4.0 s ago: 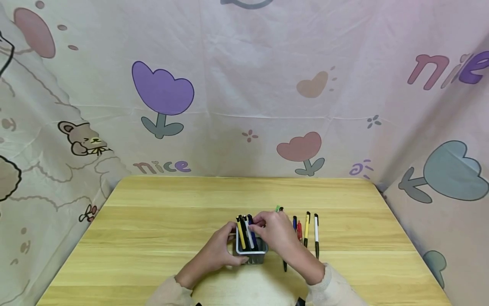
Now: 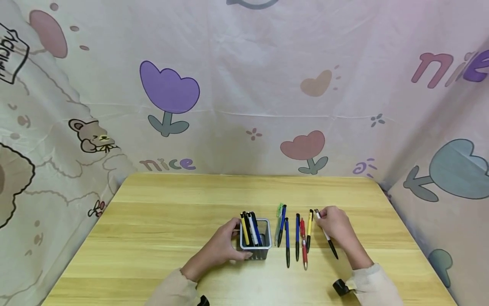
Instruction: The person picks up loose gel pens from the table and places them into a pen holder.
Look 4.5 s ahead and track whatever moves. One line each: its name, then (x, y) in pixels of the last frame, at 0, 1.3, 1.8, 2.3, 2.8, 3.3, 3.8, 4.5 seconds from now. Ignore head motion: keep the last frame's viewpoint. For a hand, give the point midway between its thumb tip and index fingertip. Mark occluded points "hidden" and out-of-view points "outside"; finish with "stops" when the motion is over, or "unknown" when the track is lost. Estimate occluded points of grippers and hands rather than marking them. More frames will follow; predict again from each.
white gel pen: (326, 234) (310, 219) (301, 211) (289, 208) (281, 206) (268, 212) (265, 219) (262, 228)
right hand: (316, 222) (305, 205) (299, 199) (289, 198) (280, 198) (267, 203) (260, 210) (256, 219)

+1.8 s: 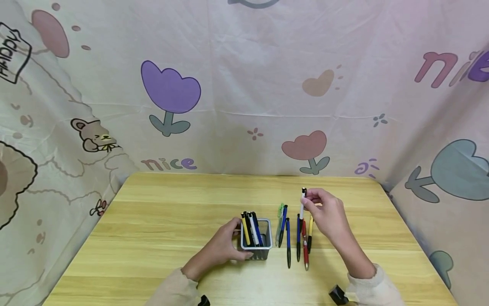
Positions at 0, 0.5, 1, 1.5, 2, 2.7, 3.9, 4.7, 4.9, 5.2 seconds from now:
white gel pen: (302, 212) (290, 208) (282, 206) (269, 213) (266, 219) (263, 228) stops
right hand: (300, 199) (290, 199) (281, 198) (268, 203) (261, 211) (257, 219) (264, 216) (291, 211) (299, 211) (306, 212)

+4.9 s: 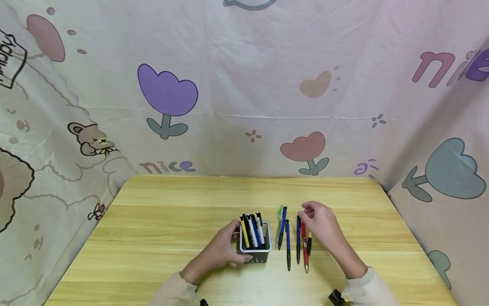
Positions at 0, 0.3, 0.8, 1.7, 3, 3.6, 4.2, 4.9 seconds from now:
yellow gel pen: (309, 237) (309, 237) (310, 233) (315, 234) (314, 228) (299, 219) (286, 210) (270, 214)
right hand: (298, 212) (306, 214) (311, 218) (311, 223) (305, 210) (292, 203) (282, 197) (270, 203)

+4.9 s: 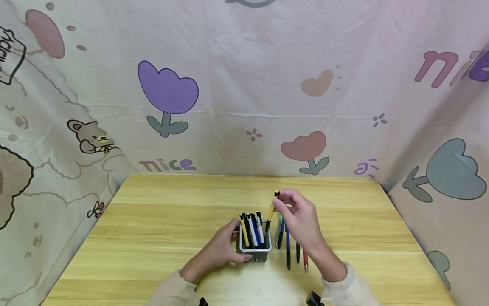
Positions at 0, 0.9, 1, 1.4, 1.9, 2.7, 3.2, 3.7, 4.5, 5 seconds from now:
yellow gel pen: (270, 213) (265, 225) stops
red gel pen: (305, 257) (305, 257) (305, 257) (305, 257) (305, 257) (305, 257) (305, 257) (305, 245) (308, 246) (313, 248)
right hand: (270, 202) (262, 216) (262, 217) (261, 219) (261, 220) (282, 215) (296, 217) (300, 226) (302, 234) (304, 235)

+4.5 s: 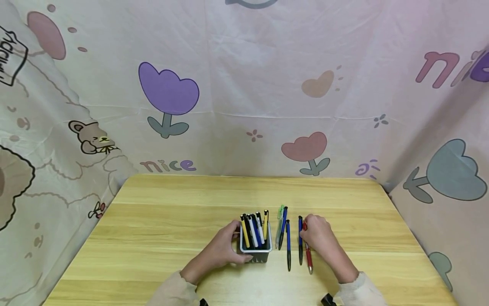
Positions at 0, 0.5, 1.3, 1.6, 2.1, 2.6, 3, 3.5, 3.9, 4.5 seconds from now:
red gel pen: (308, 247) (313, 249) (311, 234) (304, 228) (297, 222) (278, 222) (270, 229) (267, 237) stops
right hand: (303, 235) (304, 235) (303, 215) (299, 210) (297, 206) (280, 209) (270, 218) (262, 229) stops

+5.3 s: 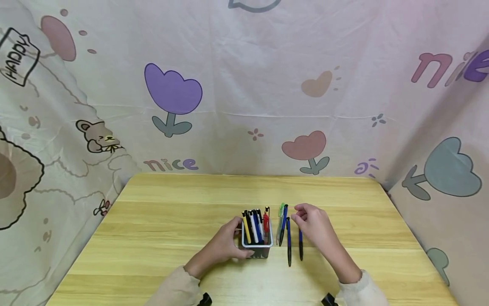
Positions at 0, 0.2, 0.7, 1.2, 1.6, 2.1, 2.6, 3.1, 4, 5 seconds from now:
blue gel pen: (301, 239) (301, 239) (301, 237) (302, 238) (308, 239) (310, 236) (301, 226) (294, 220) (273, 216) (262, 229)
right hand: (290, 215) (295, 217) (298, 224) (296, 223) (298, 224) (297, 220) (291, 208) (288, 202) (274, 202) (258, 222)

